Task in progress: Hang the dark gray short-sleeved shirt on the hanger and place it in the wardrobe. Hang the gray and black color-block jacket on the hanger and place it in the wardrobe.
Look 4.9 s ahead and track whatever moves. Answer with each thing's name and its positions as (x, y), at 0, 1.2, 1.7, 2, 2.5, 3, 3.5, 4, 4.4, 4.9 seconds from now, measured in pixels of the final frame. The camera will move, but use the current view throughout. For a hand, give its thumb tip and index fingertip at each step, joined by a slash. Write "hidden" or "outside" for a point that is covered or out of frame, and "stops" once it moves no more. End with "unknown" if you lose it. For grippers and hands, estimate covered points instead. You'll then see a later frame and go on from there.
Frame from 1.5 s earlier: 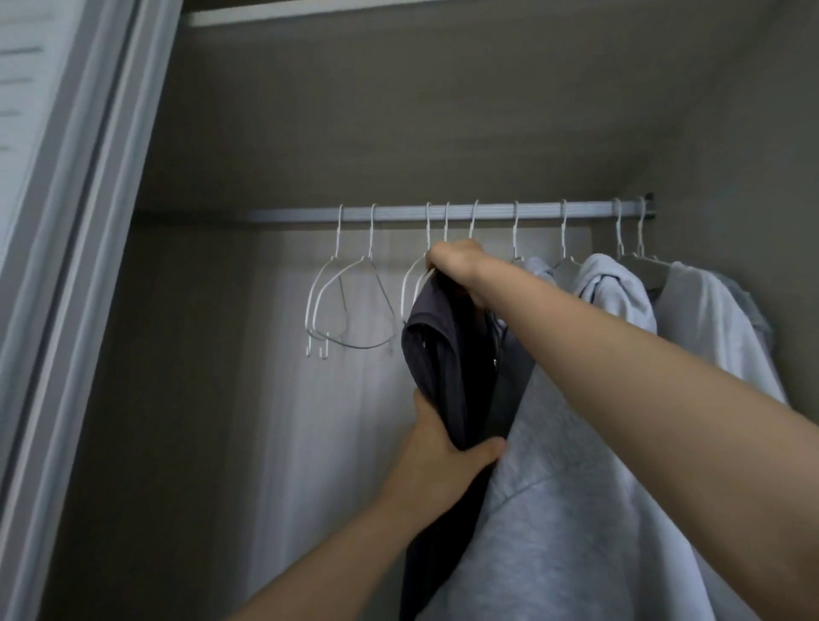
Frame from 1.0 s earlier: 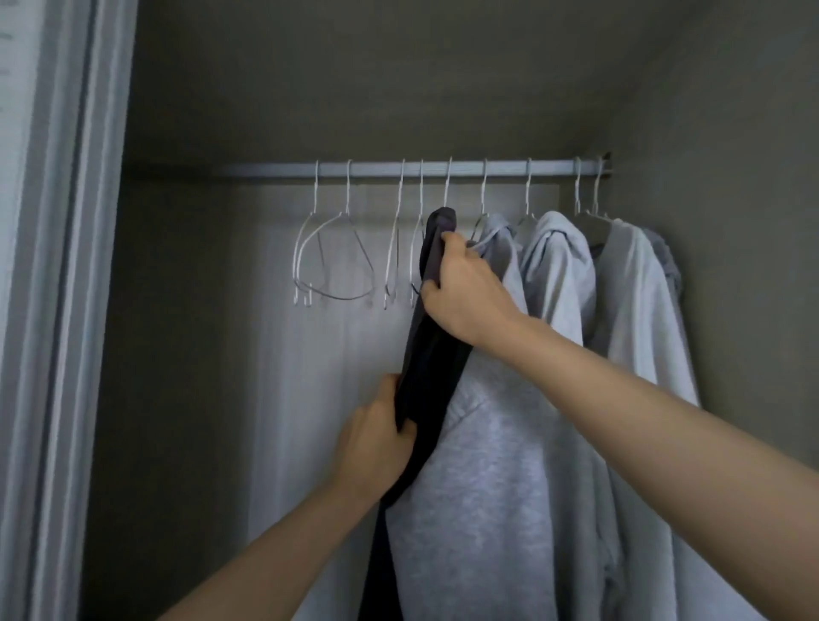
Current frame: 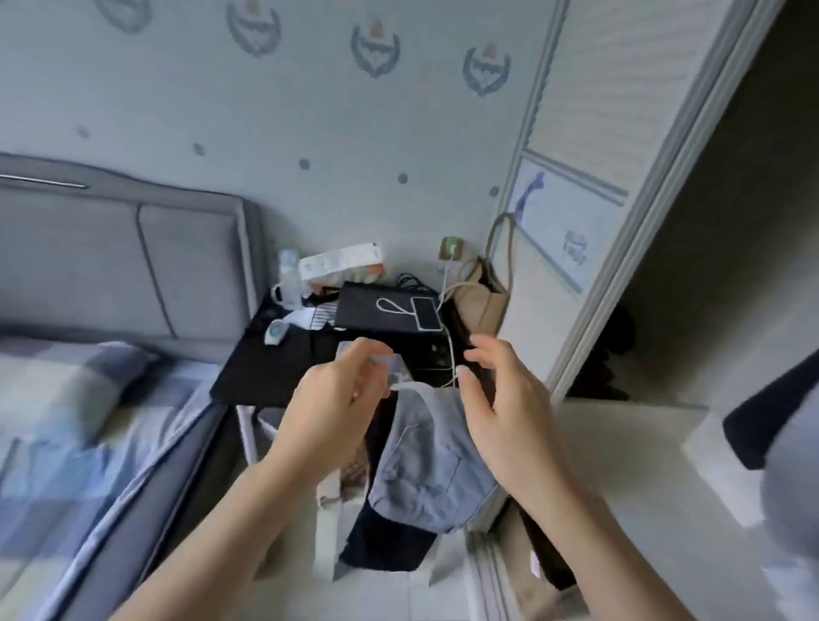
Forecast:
right hand: (461, 369)/(464, 337) outside outside outside outside outside unknown

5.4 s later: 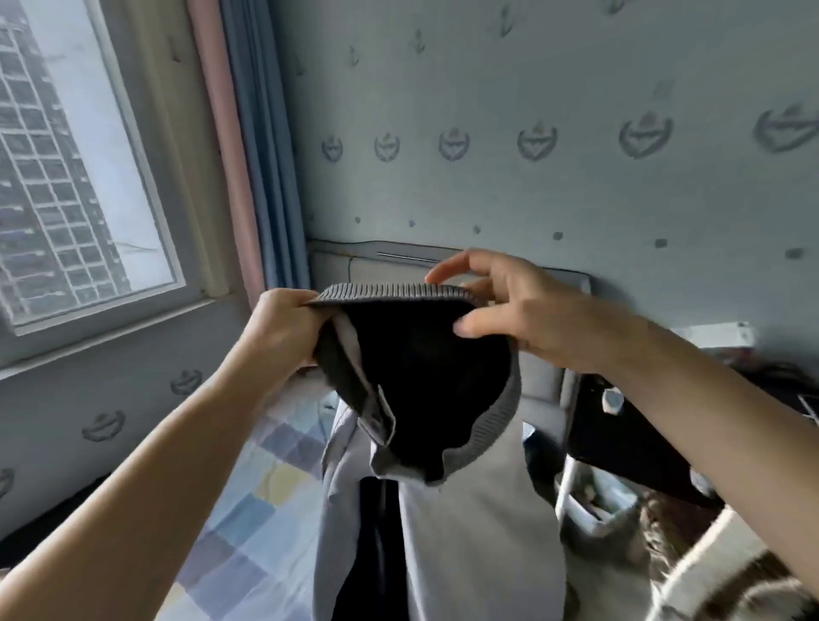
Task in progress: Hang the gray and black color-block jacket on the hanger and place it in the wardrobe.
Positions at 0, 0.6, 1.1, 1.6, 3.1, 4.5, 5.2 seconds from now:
gray and black color-block jacket: (435, 512) outside hidden hidden outside outside outside
left hand: (331, 315)/(340, 329) outside outside outside unknown
right hand: (451, 332)/(428, 292) outside unknown

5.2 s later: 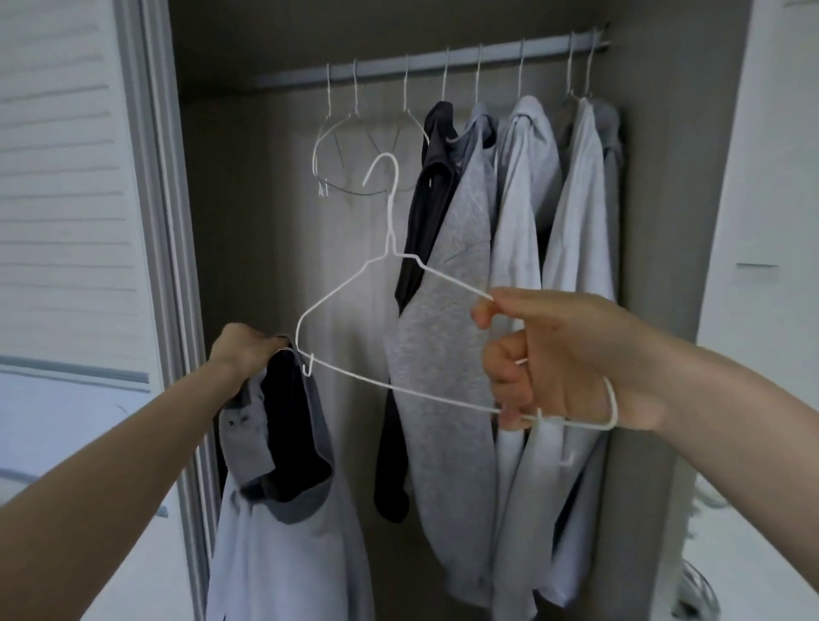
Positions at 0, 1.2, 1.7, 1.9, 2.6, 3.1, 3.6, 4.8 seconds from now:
gray and black color-block jacket: (288, 531) (380, 479) (362, 466) (352, 485) (397, 486) (412, 459) (435, 362) (360, 262)
white wire hanger: (416, 327) (452, 326) (388, 290) (347, 326) (409, 317) (380, 280) (391, 188) (396, 55)
left hand: (287, 339)/(272, 363) (387, 243)/(367, 256) (341, 206)/(326, 247) (310, 257)/(284, 289) (397, 296)/(339, 328) (313, 297)/(291, 329) (361, 231)/(340, 236) (341, 233)/(345, 216)
right hand: (484, 304)/(486, 327) (470, 360)/(469, 388) (430, 497)/(409, 471) (462, 485)/(455, 471) (478, 303)/(459, 310) (489, 315)/(475, 357) (489, 219)/(468, 241) (392, 78)/(389, 72)

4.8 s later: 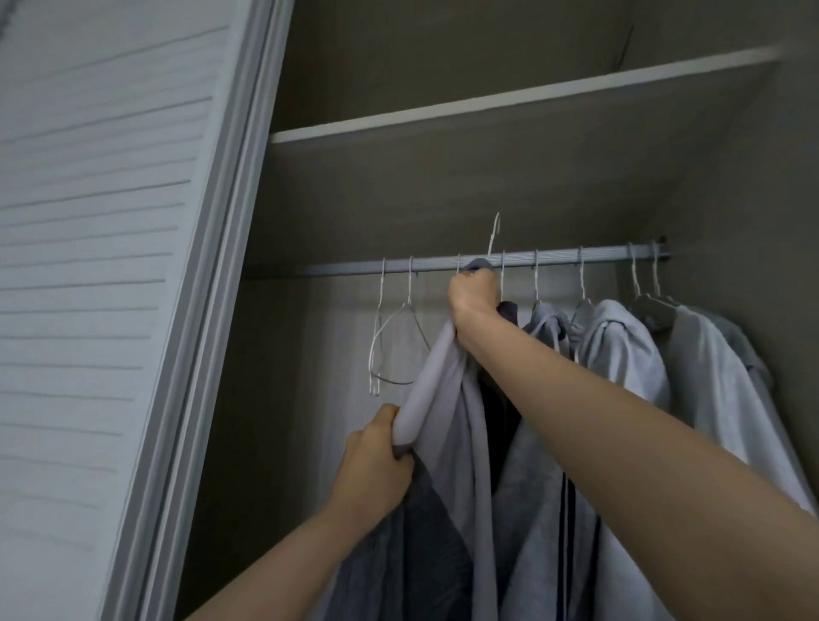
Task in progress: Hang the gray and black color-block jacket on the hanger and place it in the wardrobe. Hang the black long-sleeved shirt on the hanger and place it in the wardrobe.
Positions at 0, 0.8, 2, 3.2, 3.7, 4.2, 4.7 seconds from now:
gray and black color-block jacket: (429, 499) (443, 549) outside stops
white wire hanger: (486, 262) (480, 313) hidden hidden hidden hidden hidden
left hand: (400, 449)/(407, 427) (412, 524)/(425, 447) unknown
right hand: (466, 278)/(462, 272) (467, 368)/(475, 328) unknown

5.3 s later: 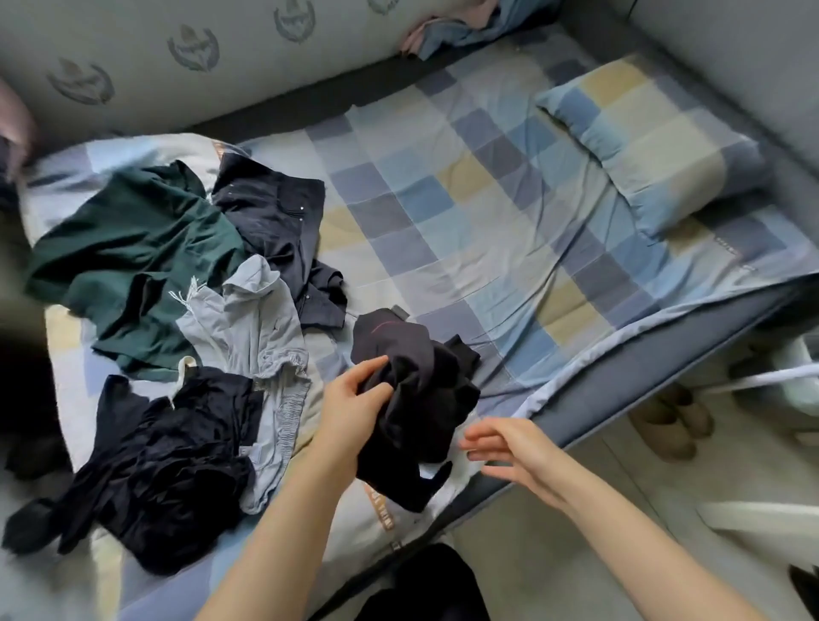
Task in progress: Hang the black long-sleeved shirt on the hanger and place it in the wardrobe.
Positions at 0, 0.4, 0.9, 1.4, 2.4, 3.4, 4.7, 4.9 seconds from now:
black long-sleeved shirt: (412, 397) (462, 569) outside hidden hidden hidden hidden hidden
left hand: (386, 394)/(399, 359) outside outside outside unknown
right hand: (477, 426)/(463, 441) (524, 495)/(523, 510) unknown

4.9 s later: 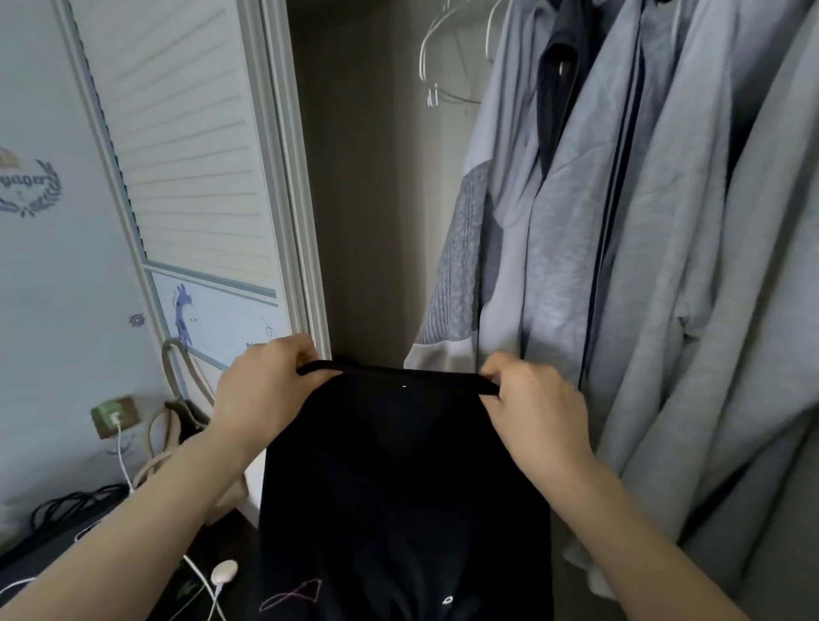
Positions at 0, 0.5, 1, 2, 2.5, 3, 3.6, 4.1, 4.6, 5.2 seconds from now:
black long-sleeved shirt: (407, 499) (396, 385) (353, 295) (358, 258) (365, 326) (370, 439) (421, 467) (421, 468) (378, 480) (406, 444)
white wire hanger: (496, 19) (496, 19) (496, 19) (488, 1) (441, 90) (491, 282) (479, 352) (453, 319) (410, 293) (386, 232)
left hand: (338, 363)/(309, 373) (301, 298)/(316, 305) (353, 156)/(355, 169) (375, 154)/(364, 176) (385, 203)/(383, 220) (373, 268)/(373, 282) (454, 250)/(464, 275) (438, 234)/(425, 268) (406, 261)/(396, 281) (308, 241)/(291, 276)
right hand: (474, 382)/(485, 372) (426, 277)/(445, 294) (382, 181)/(401, 196) outside (441, 90)/(446, 86) (573, 283)/(537, 306) (538, 380)/(519, 408) (536, 388)/(467, 416) (520, 401)/(529, 426) (544, 311)/(529, 270)

